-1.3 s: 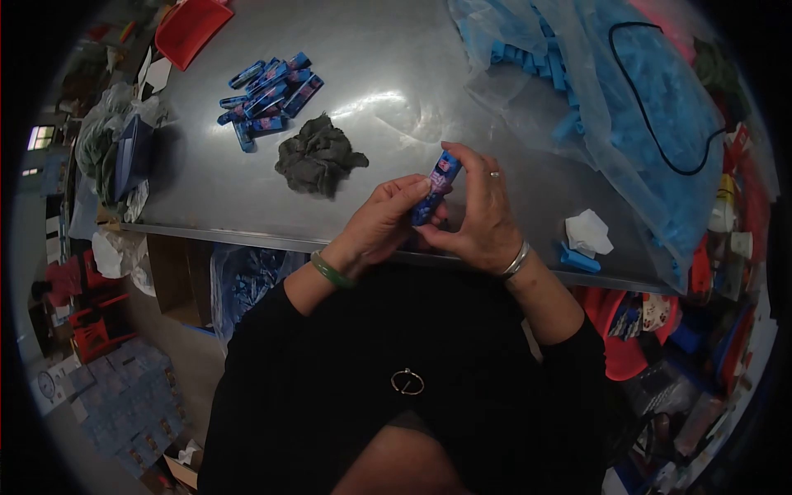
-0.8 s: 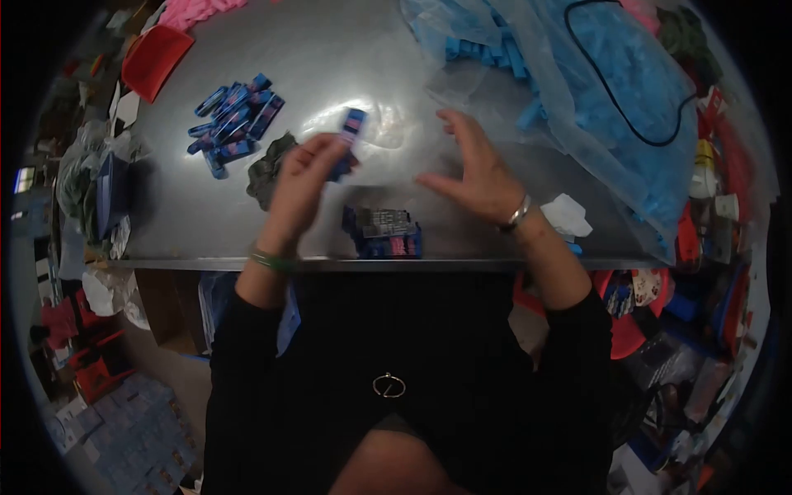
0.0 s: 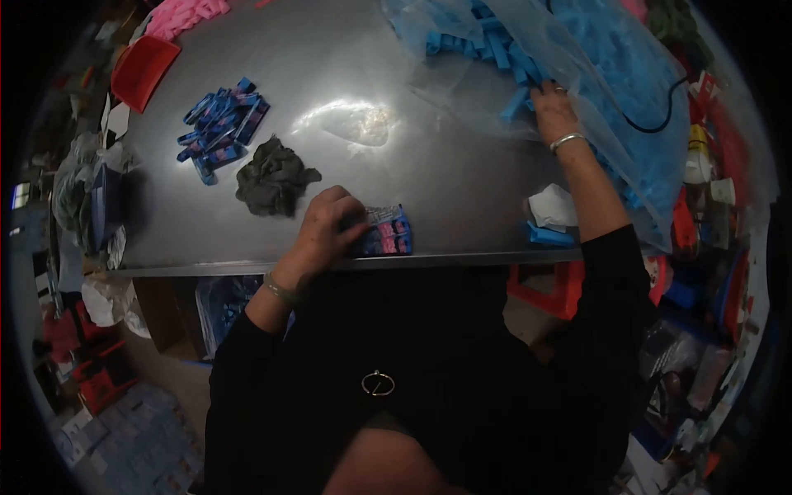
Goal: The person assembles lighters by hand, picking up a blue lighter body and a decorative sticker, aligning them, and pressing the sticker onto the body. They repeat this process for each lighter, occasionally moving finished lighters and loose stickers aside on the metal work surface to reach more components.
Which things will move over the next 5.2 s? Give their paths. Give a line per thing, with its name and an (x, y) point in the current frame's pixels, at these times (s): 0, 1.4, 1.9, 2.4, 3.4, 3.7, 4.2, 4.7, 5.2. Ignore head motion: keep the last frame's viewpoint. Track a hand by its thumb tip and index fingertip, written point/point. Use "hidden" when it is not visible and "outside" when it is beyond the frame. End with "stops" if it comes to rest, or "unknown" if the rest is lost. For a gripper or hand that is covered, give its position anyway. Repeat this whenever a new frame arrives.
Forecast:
blue lighter body: hidden (419, 173) (396, 180) (394, 181) (376, 201) (277, 110) (223, 115) stops
printed blue and pink sticker sleeve: hidden (378, 209) (368, 206) (371, 201) (375, 205) (276, 112) (223, 115) stops
left hand: (363, 228)/(358, 212) (368, 217)/(368, 215) (380, 217)/(386, 204) (384, 210)/(382, 193) (371, 185)/(399, 190) (289, 111)/(286, 105) (286, 200)/(281, 180) (370, 233)/(368, 215) (372, 222)/(370, 218)
right hand: (544, 103)/(535, 94) (428, 159)/(423, 155) (418, 175)/(408, 150) (416, 160)/(417, 140) (381, 240)/(381, 157) (445, 131)/(457, 85) (518, 79)/(524, 72) (515, 75)/(525, 63) (478, 120)/(475, 110)

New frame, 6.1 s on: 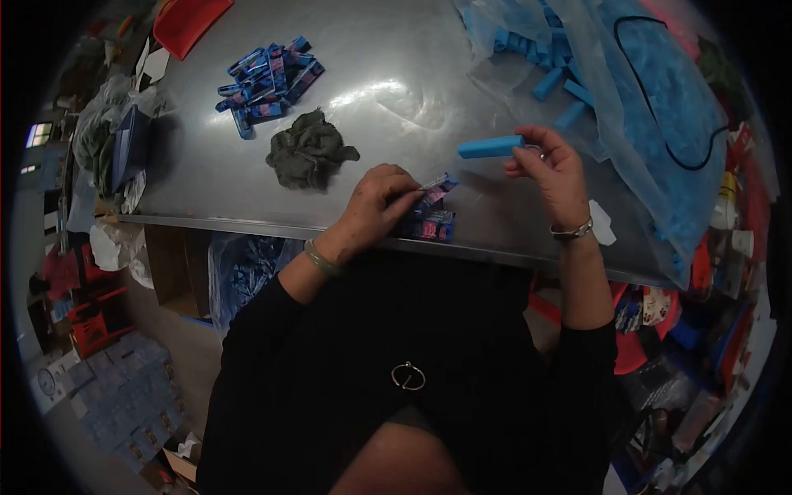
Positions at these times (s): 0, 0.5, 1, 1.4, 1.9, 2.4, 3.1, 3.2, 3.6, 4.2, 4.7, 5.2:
blue lighter body: (491, 147) (485, 155) (451, 170) (447, 174) (359, 81) (284, 121) stops
printed blue and pink sticker sleeve: (432, 191) (435, 193) (449, 174) (447, 174) (359, 81) (284, 121) stops
blue lighter body: (547, 83) (547, 83) (547, 83) (547, 83) (547, 83) (535, 84) (519, 123) (509, 134) (483, 156) (427, 188) (430, 188) (325, 66)
printed blue and pink sticker sleeve: hidden hidden hidden hidden hidden hidden (429, 196) (432, 190) (432, 189) (425, 193) (430, 191) (325, 66)
left hand: (416, 197)/(414, 193) (423, 194)/(424, 190) (439, 191)/(446, 181) (435, 184)/(448, 180) (358, 92)/(356, 85) (412, 198)/(411, 179) (415, 196)/(415, 193) (414, 190)/(414, 186) (414, 189)/(415, 185) (431, 180)/(443, 180) (425, 163)/(451, 180) (336, 72)/(328, 57)
right hand: (517, 146)/(513, 133) (521, 131)/(511, 123) (470, 160)/(477, 138) (434, 212)/(463, 135) (485, 139)/(513, 92) (548, 98)/(531, 82) (542, 124)/(539, 108) (539, 127)/(532, 114) (522, 129)/(507, 122) (439, 210)/(455, 151) (427, 226)/(444, 148) (517, 113)/(529, 81)

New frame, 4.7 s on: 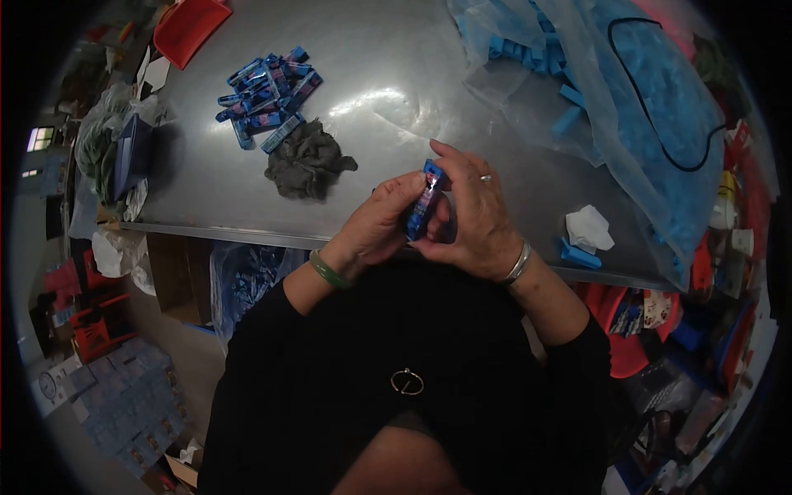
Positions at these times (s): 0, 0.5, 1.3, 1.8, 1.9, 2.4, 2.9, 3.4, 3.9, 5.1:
blue lighter body: (424, 199) (321, 78) (316, 94) stops
printed blue and pink sticker sleeve: (424, 202) (320, 79) (316, 94) stops
blue lighter body: hidden hidden (575, 97) (521, 112) (506, 123) (480, 170) (457, 179) (443, 188) (439, 188) hidden
printed blue and pink sticker sleeve: hidden hidden (431, 214) (428, 185) (430, 188) (433, 192) (436, 197) (440, 193) (439, 188) hidden
left hand: (420, 174)/(446, 190) (332, 84)/(324, 69) (421, 212)/(417, 206) (417, 193)/(417, 190) (420, 195)/(421, 193) unknown
right hand: (423, 235)/(438, 159) (512, 121)/(524, 88) (584, 112)/(582, 102) (540, 117)/(537, 106) (534, 125)/(525, 110) (507, 156)/(495, 148) (478, 178)/(467, 152) (460, 204)/(468, 154) (434, 221)/(458, 143) (581, 124)/(577, 113)

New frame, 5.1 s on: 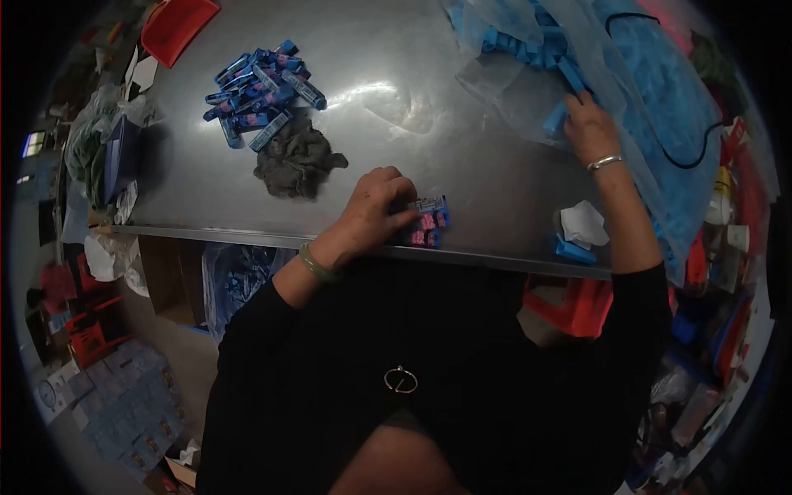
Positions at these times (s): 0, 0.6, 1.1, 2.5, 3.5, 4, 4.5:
blue lighter body: (573, 78) (512, 146) (486, 156) (455, 178) (438, 179) (438, 188) (438, 186)
printed blue and pink sticker sleeve: (423, 207) (425, 187) (433, 191) (435, 196) (437, 183) stops
left hand: (412, 212)/(410, 198) (412, 194)/(410, 189) (417, 200)/(416, 192) (430, 203)/(443, 201) (437, 190)/(443, 175) (431, 189)/(448, 183) (431, 186)/(447, 182)
right hand: (576, 118)/(571, 107) (536, 140)/(532, 115) (531, 132)/(514, 125) (493, 173)/(474, 144) (436, 202)/(457, 156) (429, 227)/(452, 150) (426, 225)/(454, 147)

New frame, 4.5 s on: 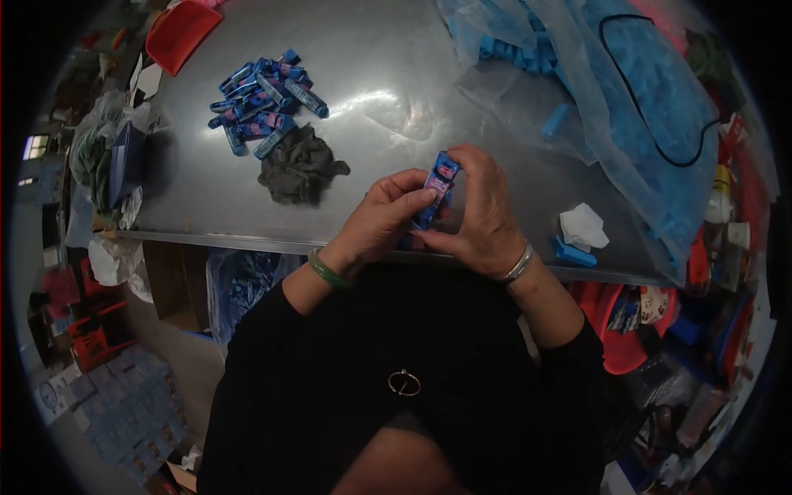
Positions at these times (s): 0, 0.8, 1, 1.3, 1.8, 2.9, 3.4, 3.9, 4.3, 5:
blue lighter body: (436, 191) (436, 190) (364, 108) hidden hidden hidden hidden hidden hidden hidden
printed blue and pink sticker sleeve: (436, 191) (436, 190) (364, 108) hidden hidden hidden hidden hidden hidden hidden
blue lighter body: hidden hidden hidden hidden hidden (496, 139) (475, 152) (436, 174) (438, 184) (383, 114)
printed blue and pink sticker sleeve: hidden hidden hidden hidden (429, 187) (432, 177) (438, 180) (434, 177) (438, 184) (383, 114)
left hand: (429, 191)/(444, 186) (433, 192)/(443, 186) (365, 112)/(365, 108) (311, 78)/(305, 59) (419, 195)/(422, 175) (418, 178)/(420, 170) (429, 189)/(434, 186) (433, 179)/(447, 178) (431, 180)/(452, 183) (380, 119)/(382, 114)
right hand: (425, 229)/(450, 152) (428, 226)/(453, 153) (467, 161)/(488, 110) (529, 76)/(537, 65) (529, 62)/(548, 57) (530, 130)/(523, 117) (500, 138)/(492, 122) (431, 221)/(451, 142) (430, 223)/(453, 135) (495, 162)/(511, 123)

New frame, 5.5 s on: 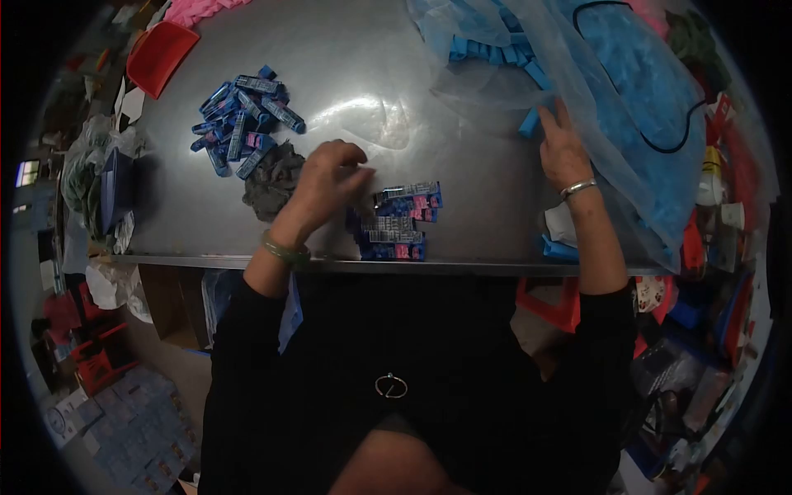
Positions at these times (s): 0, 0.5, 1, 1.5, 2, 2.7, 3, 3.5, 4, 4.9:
blue lighter body: (530, 121) (536, 122) (531, 128) (486, 154) (456, 171) (412, 208) (414, 211) (414, 204) (362, 152) (287, 86)
printed blue and pink sticker sleeve: (408, 192) (419, 193) (420, 191) (412, 186) (415, 192) (412, 210) (414, 214) (412, 206) (362, 155) (287, 86)
left hand: (367, 175)/(362, 159) (408, 202)/(404, 187) (402, 191)/(402, 189) (400, 195)/(404, 192) (404, 201)/(406, 194) (418, 193)/(433, 192) (412, 194)/(434, 194) (414, 183)/(433, 191) (306, 100)/(295, 82) (399, 197)/(397, 196)
right hand: (552, 137)/(541, 107) (534, 146)/(525, 140) (531, 148)/(522, 136) (519, 126)/(513, 116) (480, 138)/(473, 135) (420, 244)/(426, 167) (418, 246)/(425, 167) (416, 244)/(428, 166) (582, 155)/(577, 141) (550, 179)/(545, 162)

